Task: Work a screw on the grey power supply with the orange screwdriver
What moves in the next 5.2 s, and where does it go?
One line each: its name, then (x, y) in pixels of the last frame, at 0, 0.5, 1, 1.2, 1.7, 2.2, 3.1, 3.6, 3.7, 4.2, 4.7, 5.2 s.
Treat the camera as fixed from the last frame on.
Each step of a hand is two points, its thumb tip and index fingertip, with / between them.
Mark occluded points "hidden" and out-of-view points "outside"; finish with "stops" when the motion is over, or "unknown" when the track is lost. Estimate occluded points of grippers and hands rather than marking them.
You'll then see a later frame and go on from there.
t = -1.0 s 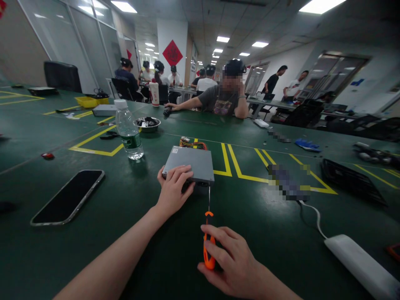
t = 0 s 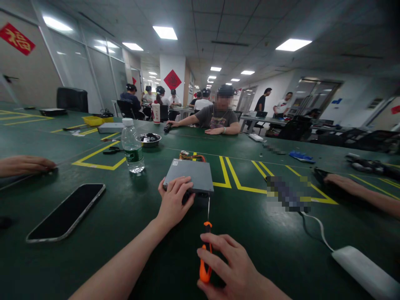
right hand: (206, 278)/(200, 253) (206, 276)/(201, 255) (209, 272)/(204, 255) (210, 268)/(204, 256) (210, 272)/(201, 260) (208, 277)/(204, 262) (210, 273)/(207, 259) (211, 278)/(206, 255) (212, 273)/(206, 255) (210, 272)/(208, 255) (208, 270)/(206, 252) (206, 271)/(205, 252)

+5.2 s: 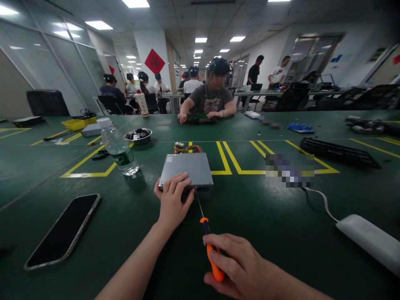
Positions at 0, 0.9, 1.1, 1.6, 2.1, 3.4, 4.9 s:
orange and black screwdriver: (208, 233) (202, 235) (202, 235) (199, 236) (199, 237) (201, 236) (204, 241)
right hand: (212, 278)/(209, 257) (204, 283)/(202, 267) (206, 285)/(201, 266) (202, 287)/(195, 263) (203, 284)/(192, 262) (205, 285)/(198, 262) (196, 236)/(202, 236)

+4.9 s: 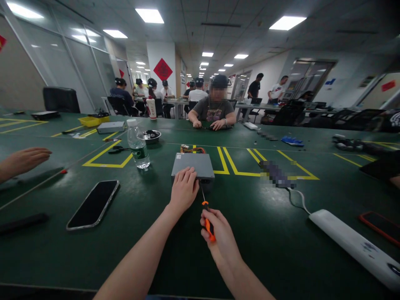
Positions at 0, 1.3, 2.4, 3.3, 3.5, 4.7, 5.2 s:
orange and black screwdriver: (208, 214) (209, 215) (217, 213) stops
right hand: (202, 209)/(206, 211) (211, 208)/(204, 210) (214, 210)/(216, 210) (216, 214)/(214, 212) stops

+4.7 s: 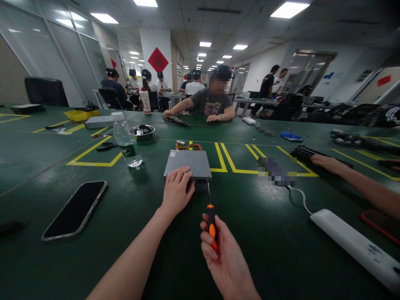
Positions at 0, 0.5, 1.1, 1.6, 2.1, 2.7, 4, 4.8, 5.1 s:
right hand: (214, 218)/(207, 216) (213, 219)/(208, 216) (214, 232)/(212, 213) (209, 241)/(204, 231) (216, 249)/(210, 227) (213, 255)/(206, 228) (210, 246)/(209, 236) (209, 246)/(201, 234) (209, 247)/(208, 237)

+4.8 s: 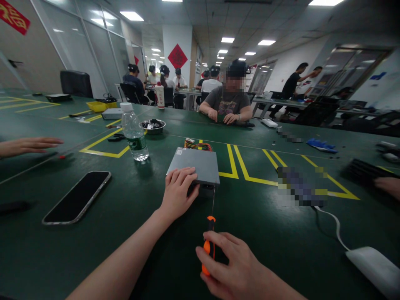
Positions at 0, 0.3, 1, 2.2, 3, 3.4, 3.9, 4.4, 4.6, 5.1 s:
orange and black screwdriver: (210, 231) (212, 231) (215, 233) (201, 230) (200, 230) (199, 230) (200, 230) (200, 224) (199, 233) (198, 230)
right hand: (207, 271)/(198, 253) (207, 273)/(206, 258) (212, 273)/(209, 259) (199, 273)/(198, 260) (200, 272)/(197, 261) (200, 269)/(194, 256) (198, 271)/(196, 256) (198, 273)/(198, 258) (198, 270)/(194, 253) (197, 270)/(190, 253)

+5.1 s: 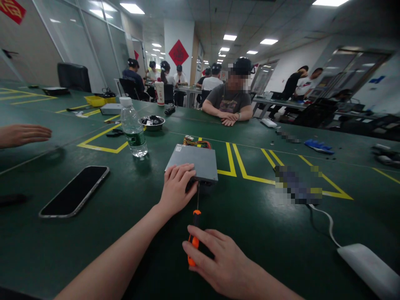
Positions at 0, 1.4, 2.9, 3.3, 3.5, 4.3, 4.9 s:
orange and black screwdriver: (196, 225) (199, 226) (220, 226) (219, 228) (221, 228) (213, 233) (211, 233)
right hand: (194, 263)/(187, 247) (195, 267)/(193, 245) (218, 259)/(213, 242) (211, 263)/(209, 246) (218, 264)/(211, 246) (206, 280)/(204, 253) (203, 277)/(206, 257)

